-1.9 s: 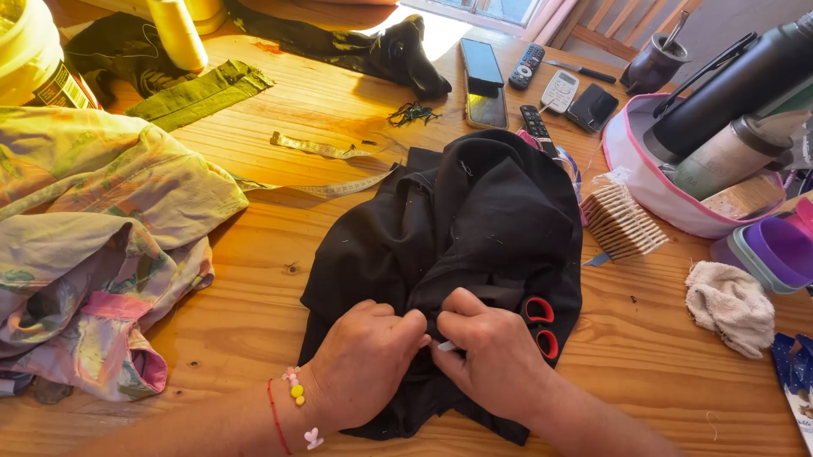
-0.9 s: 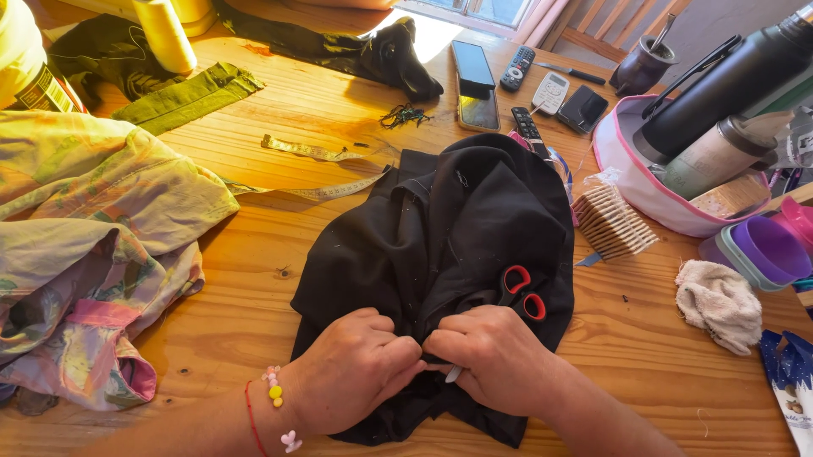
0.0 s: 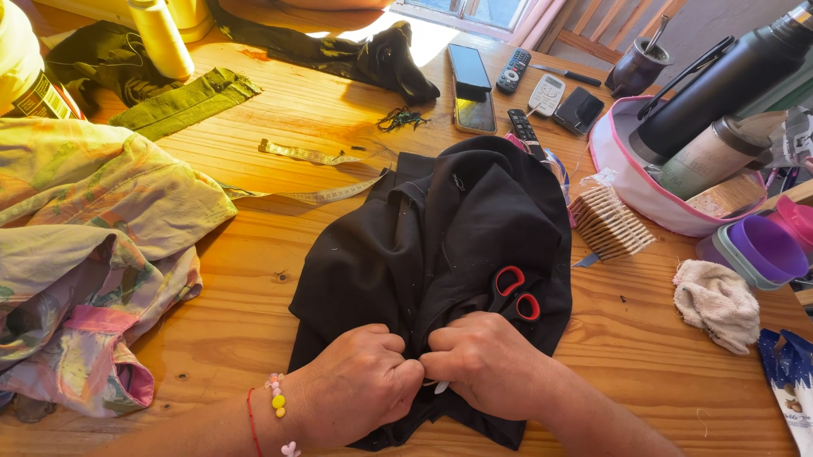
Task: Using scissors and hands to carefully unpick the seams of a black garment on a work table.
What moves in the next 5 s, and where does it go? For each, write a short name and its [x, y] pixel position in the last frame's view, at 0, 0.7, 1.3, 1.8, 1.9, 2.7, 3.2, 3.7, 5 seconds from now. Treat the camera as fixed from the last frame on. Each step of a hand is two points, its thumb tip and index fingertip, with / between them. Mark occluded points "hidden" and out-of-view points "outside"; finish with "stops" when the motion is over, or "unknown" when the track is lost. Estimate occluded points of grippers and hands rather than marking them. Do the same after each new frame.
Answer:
red and black scissors: [500, 311] [511, 300] [509, 306] [509, 306] [510, 305] [508, 306] [508, 307] [509, 305] [548, 329]
left hand: [413, 377]/[389, 392] [412, 354]/[388, 380] [418, 353]/[395, 363] [418, 352]/[393, 364] [419, 353]/[391, 366] [415, 348]/[398, 363] [417, 333]/[418, 345] [422, 341]/[418, 351] [418, 327]/[411, 336]
right hand: [446, 360]/[455, 376] [451, 342]/[451, 355] [427, 341]/[428, 334] [424, 344]/[428, 334] [430, 339]/[428, 335] [419, 349]/[436, 351] [424, 332]/[430, 329] [423, 307]/[418, 313] [450, 326]/[460, 336]

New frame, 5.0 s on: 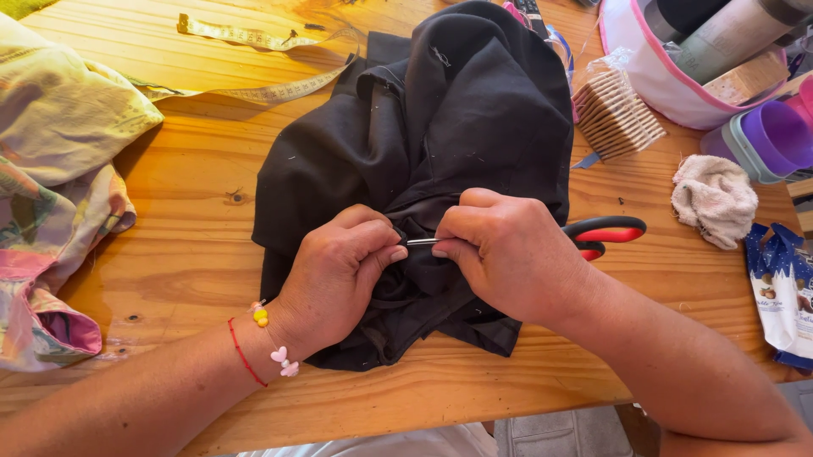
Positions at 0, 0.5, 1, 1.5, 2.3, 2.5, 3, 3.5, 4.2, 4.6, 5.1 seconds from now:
red and black scissors: [553, 237] [558, 238] [559, 237] [563, 237] [559, 244] [553, 209] [552, 210] [555, 233] [558, 234] [556, 236] [502, 240]
right hand: [440, 240]/[452, 251] [430, 245]/[462, 249] [430, 245]/[465, 247] [432, 246]/[468, 250] [458, 248]/[450, 255] [440, 230]/[430, 236] [448, 228]/[420, 227] [438, 240]/[448, 246] [435, 240]/[463, 255] [432, 250]/[438, 246] [411, 246]/[404, 206]

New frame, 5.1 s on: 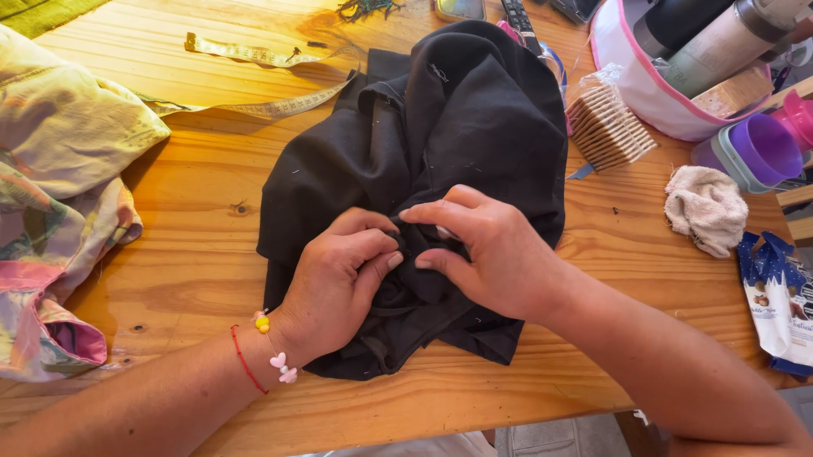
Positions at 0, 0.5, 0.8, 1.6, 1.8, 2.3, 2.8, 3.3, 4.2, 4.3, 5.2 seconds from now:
red and black scissors: [502, 249] [505, 248] [511, 237] [502, 241] [503, 241] [504, 242] [506, 241] [505, 241] [498, 227] [494, 232] [551, 240]
left hand: [397, 249]/[395, 262] [395, 250]/[393, 268] [397, 250]/[389, 272] [395, 250]/[389, 268] [396, 251]/[390, 270] [396, 251]/[392, 267] [398, 256]/[388, 278] [395, 258]/[400, 269] [388, 243]/[393, 255] [388, 242]/[390, 257] [398, 250]/[389, 267]
right hand: [413, 254]/[406, 217] [408, 256]/[415, 256] [415, 248]/[434, 263] [412, 243]/[417, 248] [413, 243]/[417, 248] [413, 244]/[419, 251] [410, 243]/[426, 258] [416, 240]/[427, 258] [466, 229]/[428, 182] [445, 229]/[424, 212] [427, 250]/[448, 248]

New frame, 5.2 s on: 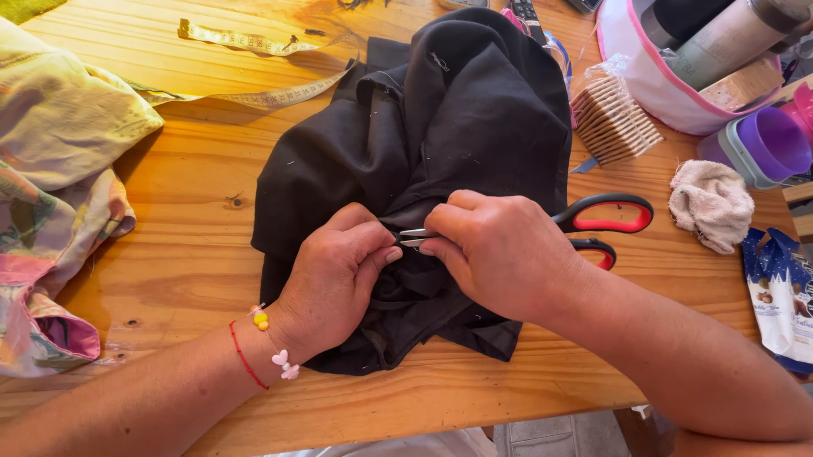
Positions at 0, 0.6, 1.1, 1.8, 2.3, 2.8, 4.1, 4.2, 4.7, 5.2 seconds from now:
red and black scissors: [553, 234] [554, 233] [554, 238] [554, 250] [544, 252] [509, 242] [502, 237] [502, 238] [513, 249] [512, 246]
left hand: [396, 243]/[387, 261] [397, 244]/[388, 261] [397, 243]/[386, 262] [397, 247]/[383, 270] [397, 248]/[392, 265] [392, 243]/[392, 255] [399, 250]/[394, 271] [398, 254]/[398, 270] [392, 242]/[403, 254] [390, 251]/[400, 264]
right hand: [426, 243]/[447, 241] [427, 244]/[455, 251] [427, 244]/[454, 249] [452, 256]/[441, 262] [445, 251]/[431, 243] [402, 267]/[407, 231] [433, 238]/[435, 248] [432, 239]/[430, 248] [423, 252]/[422, 254] [426, 247]/[426, 242]

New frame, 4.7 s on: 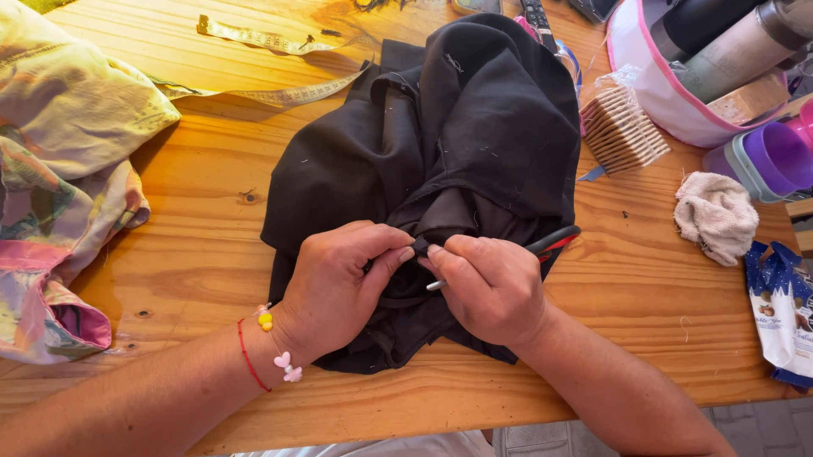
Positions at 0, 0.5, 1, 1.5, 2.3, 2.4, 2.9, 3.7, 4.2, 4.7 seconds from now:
red and black scissors: [523, 253] [522, 250] [515, 248] [512, 245] [500, 238] [503, 238] [512, 252] [507, 259] [544, 248] [530, 258]
left hand: [403, 243]/[413, 255] [402, 251]/[411, 264] [401, 237]/[406, 228] [409, 262]/[411, 254] [406, 260]/[401, 248] [402, 250]/[398, 245] [399, 251]/[401, 250] [412, 272]/[389, 273] [398, 246]/[394, 244] [401, 249]/[400, 252]
right hand: [433, 253]/[432, 255] [436, 248]/[437, 244] [431, 244]/[429, 246] [430, 238]/[428, 242] [427, 231]/[428, 234] [430, 229]/[436, 223] [424, 237]/[434, 230] [423, 267]/[395, 221] [458, 243]/[432, 226] [434, 253]/[441, 255]

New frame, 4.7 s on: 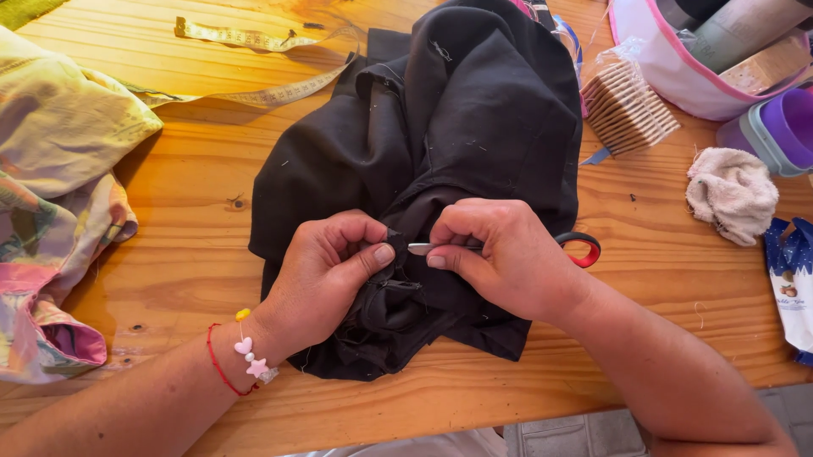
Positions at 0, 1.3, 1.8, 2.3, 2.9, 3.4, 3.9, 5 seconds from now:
red and black scissors: [527, 251] [541, 262] [480, 281] [473, 276] [482, 274] [485, 277] [490, 275] [481, 279]
left hand: [394, 248]/[394, 251] [391, 250]/[395, 259] [391, 250]/[389, 245] [399, 259]/[374, 276] [396, 270]/[380, 289] [382, 282]/[365, 293] [398, 276]/[380, 287] [403, 278]/[375, 295]
right hand: [427, 251]/[434, 253] [435, 254]/[417, 242] [400, 249]/[412, 256] [393, 262]/[438, 270] [402, 276]/[432, 284] [397, 279]/[413, 287] [401, 274]/[428, 284] [409, 262]/[441, 273]

